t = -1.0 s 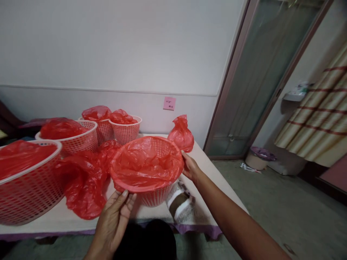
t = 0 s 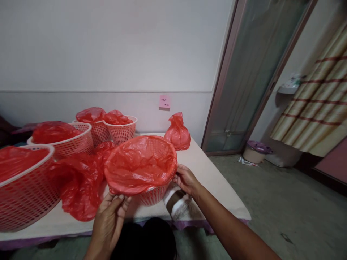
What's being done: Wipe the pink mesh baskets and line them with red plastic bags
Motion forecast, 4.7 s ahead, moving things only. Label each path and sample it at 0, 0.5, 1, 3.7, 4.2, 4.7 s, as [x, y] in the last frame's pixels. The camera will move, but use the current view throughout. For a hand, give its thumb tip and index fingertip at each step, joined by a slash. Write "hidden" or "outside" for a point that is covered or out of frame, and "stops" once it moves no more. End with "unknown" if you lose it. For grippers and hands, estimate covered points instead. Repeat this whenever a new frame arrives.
empty red plastic bag: [141, 165] [142, 159] [140, 159] hidden hidden [137, 172]
left hand: [127, 195]/[121, 188] [123, 189]/[123, 188] [134, 185]/[130, 182] unknown

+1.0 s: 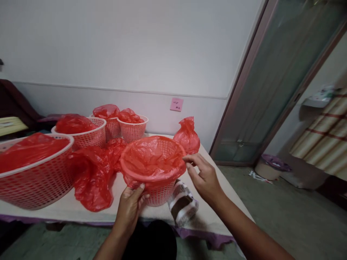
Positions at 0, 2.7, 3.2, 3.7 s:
small pink mesh basket: [155, 172] hidden hidden [149, 177]
empty red plastic bag: [153, 159] hidden hidden [148, 172]

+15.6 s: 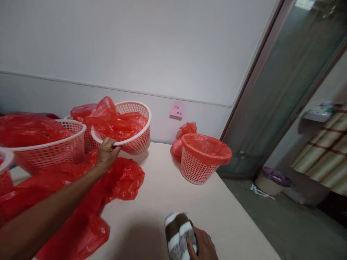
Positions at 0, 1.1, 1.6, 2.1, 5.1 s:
small pink mesh basket: [126, 131] outside outside outside [144, 253]
filled red plastic bag: [117, 123] [134, 242] [124, 218] [127, 229] [220, 200]
left hand: [120, 144]/[117, 148] outside outside outside outside
right hand: [188, 238]/[189, 229] [222, 229]/[217, 223] outside/[131, 205] [128, 218]/[128, 216] [223, 231]/[223, 213]

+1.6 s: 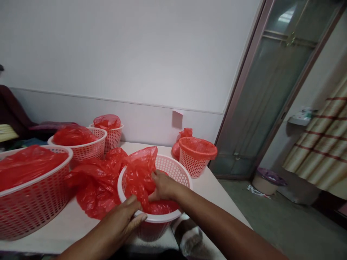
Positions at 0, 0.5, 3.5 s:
filled red plastic bag: [144, 182] [146, 186] [209, 186]
left hand: [147, 213]/[140, 221] [149, 216]/[143, 223] [146, 217]/[145, 211]
right hand: [148, 202]/[146, 177] [146, 181]/[146, 180] [210, 207]/[211, 196]

